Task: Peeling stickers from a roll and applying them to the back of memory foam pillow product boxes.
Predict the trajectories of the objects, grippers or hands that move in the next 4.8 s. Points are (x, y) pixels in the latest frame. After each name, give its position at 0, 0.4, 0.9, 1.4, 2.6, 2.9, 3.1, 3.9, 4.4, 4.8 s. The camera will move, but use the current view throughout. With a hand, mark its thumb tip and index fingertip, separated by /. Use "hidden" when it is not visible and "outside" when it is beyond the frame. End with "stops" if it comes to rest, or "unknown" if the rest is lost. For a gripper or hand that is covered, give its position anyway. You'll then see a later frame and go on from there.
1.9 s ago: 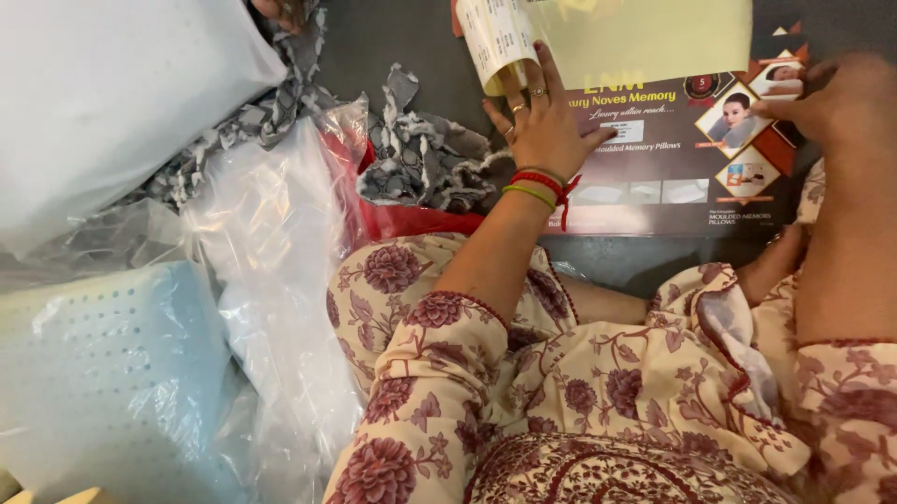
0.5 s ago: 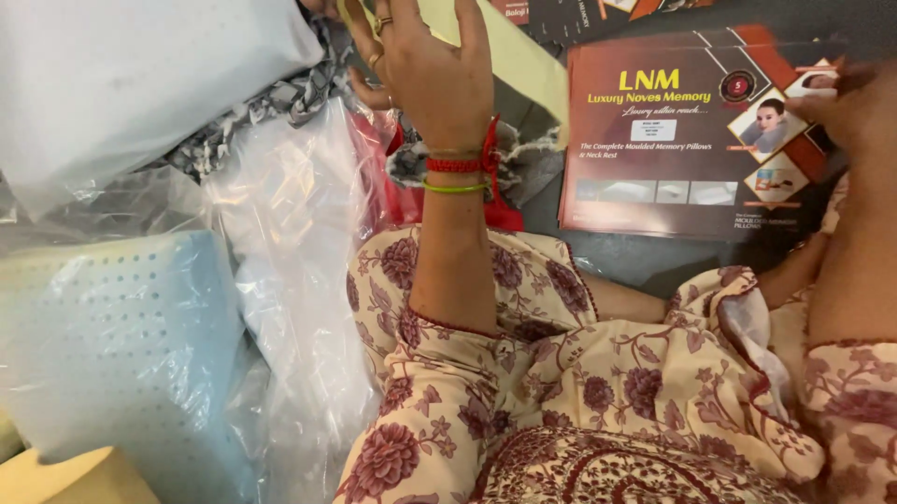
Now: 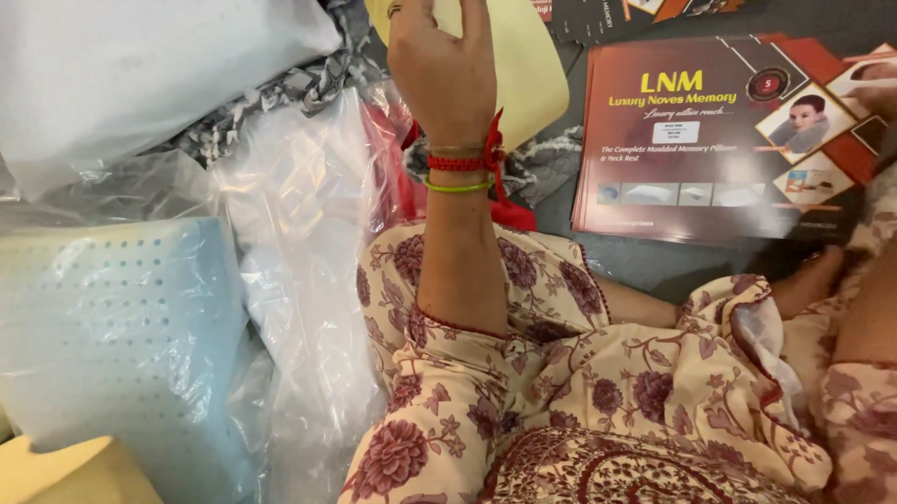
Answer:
yellow-backed sticker strip: (512, 63) (511, 73) (529, 100) (600, 44) (711, 153) (728, 159) (729, 155) (733, 158) (724, 179) (709, 177)
maroon LNM pillow card: (709, 121) (695, 76) outside (710, 25) stops
left hand: outside outside outside (563, 26)/outside (717, 149)/(734, 68) (713, 154)/(735, 67) (715, 150)/(736, 65) (718, 154)/(756, 92) (715, 154)/(754, 82) (695, 145)/(727, 81)

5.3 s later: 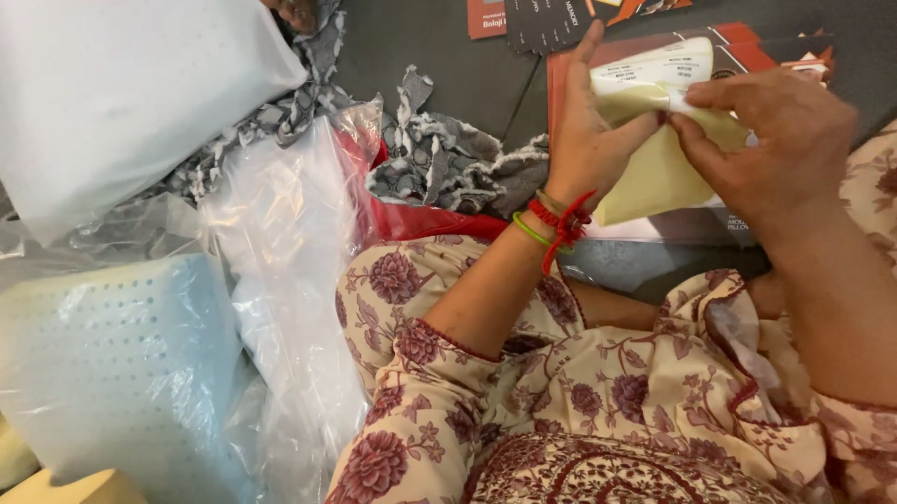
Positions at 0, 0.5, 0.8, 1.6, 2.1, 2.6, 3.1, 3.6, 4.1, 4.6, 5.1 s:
yellow-backed sticker strip: (662, 129) (659, 153) (658, 156) (670, 151) (561, 58) (606, 103) (642, 109) (494, 61) (506, 65) (510, 68) (516, 64)
small white label sticker: hidden hidden hidden (692, 105) (685, 85) (678, 64) (684, 87) (644, 122) stops
left hand: (658, 115)/(601, 22) (668, 110)/(620, 21) (670, 117)/(624, 15) (674, 124)/(647, 13) (579, 90)/(617, 79) (629, 106)/(647, 66) (630, 115)/(660, 78) (566, 76)/(557, 22) (620, 109)/(566, 40) (623, 121)/(562, 46) (624, 127)/(564, 55)
right hand: (693, 123)/(710, 112) (694, 118)/(700, 114) (710, 122)/(712, 112) (707, 106)/(721, 102) (761, 89)/(755, 72) (702, 107)/(704, 93) (722, 90)/(738, 92) (670, 119)/(671, 119) (666, 119)/(678, 118) (656, 123)/(675, 120) (667, 125)/(716, 117)

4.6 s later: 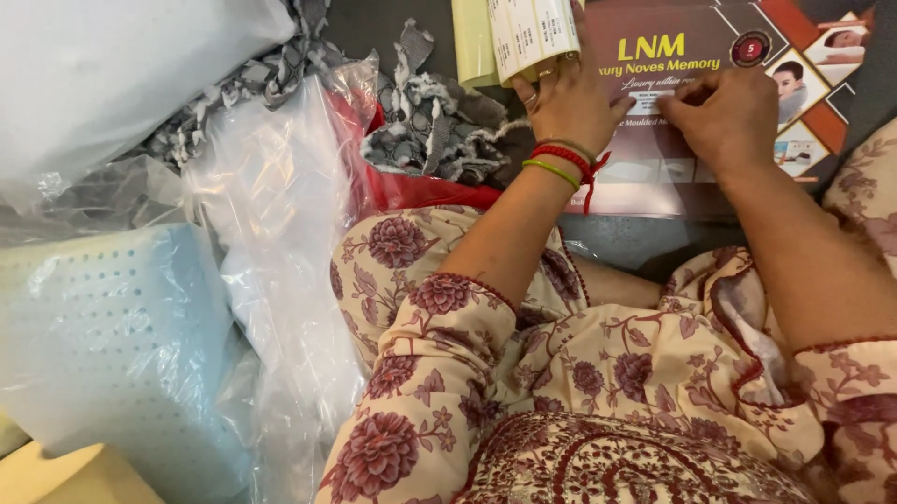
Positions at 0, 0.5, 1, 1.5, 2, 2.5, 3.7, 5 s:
yellow-backed sticker strip: (516, 38) (522, 34) (484, 13) outside outside (444, 0) (711, 31) (822, 122)
maroon LNM pillow card: (694, 105) (694, 105) (694, 105) (704, 116) (713, 48) outside outside outside
small white label sticker: (648, 104) (651, 105) (651, 108) (657, 108) (665, 24) outside hidden hidden
left hand: (630, 102)/(573, 16) (632, 108)/(573, 27) (594, 65)/outside (562, 17)/outside (566, 13)/outside outside (656, 119)/(676, 30) (697, 182)/(706, 158)
right hand: (664, 105)/(684, 103) (674, 108)/(725, 101) (816, 94)/outside (808, 101)/(856, 90) unknown

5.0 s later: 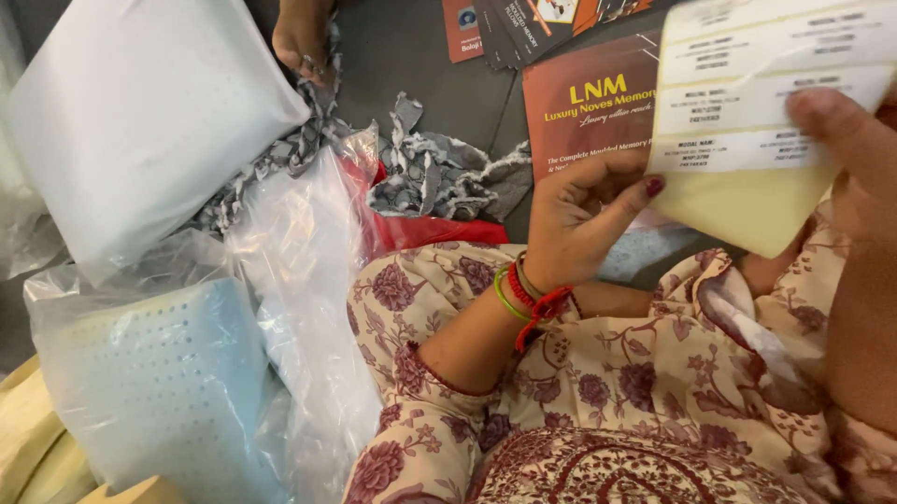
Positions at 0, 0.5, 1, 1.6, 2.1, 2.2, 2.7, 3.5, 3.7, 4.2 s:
yellow-backed sticker strip: (764, 119) (678, 135) (650, 165) (648, 175) (599, 132) (533, 122) (401, 101) (410, 110) (410, 105) (410, 101)
small white label sticker: hidden hidden hidden (653, 144) (749, 58) (761, 36) (622, 114) (595, 120) (596, 118) (608, 120)
left hand: (650, 192)/(657, 169) (636, 171)/(638, 160) (625, 174)/(636, 155) (627, 169)/(638, 146) (558, 145)/(574, 91) (479, 115)/(465, 48) (451, 75)/(416, 68) (468, 71)/(456, 77) (467, 70)/(453, 75) (477, 70)/(458, 73)
right hand: (790, 110)/(790, 89) (665, 149)/(678, 141) (656, 166)/(662, 150) (671, 138)/(684, 130) (794, 75)/(790, 72) (788, 85)/(789, 71) (646, 129)/(643, 131) (598, 137)/(605, 142) (597, 139)/(605, 143) (655, 120)/(638, 86)

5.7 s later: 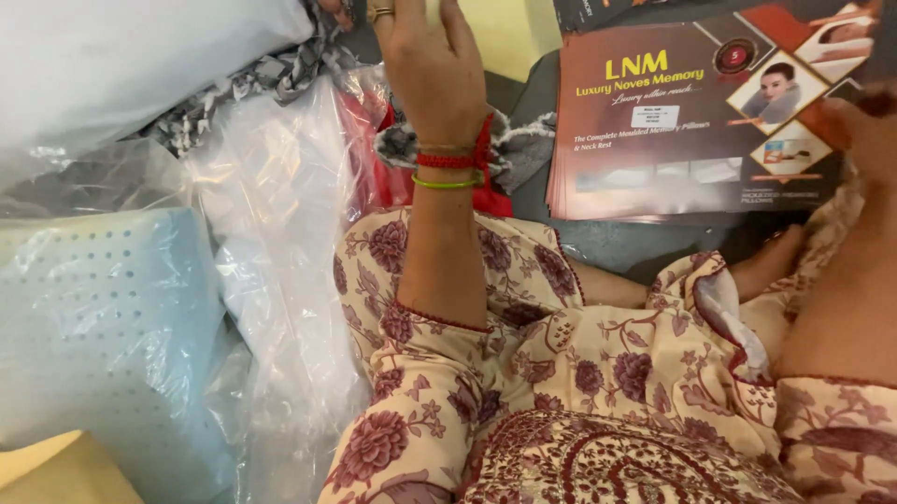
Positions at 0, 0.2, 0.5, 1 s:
yellow-backed sticker strip: (505, 31) (480, 18) (508, 7) (451, 85)
maroon LNM pillow card: (701, 112) (700, 103) (698, 89) (695, 64)
small white label sticker: (655, 118) (654, 106) (654, 88) (654, 55)
left hand: outside outside outside (452, 53)/(437, 38)

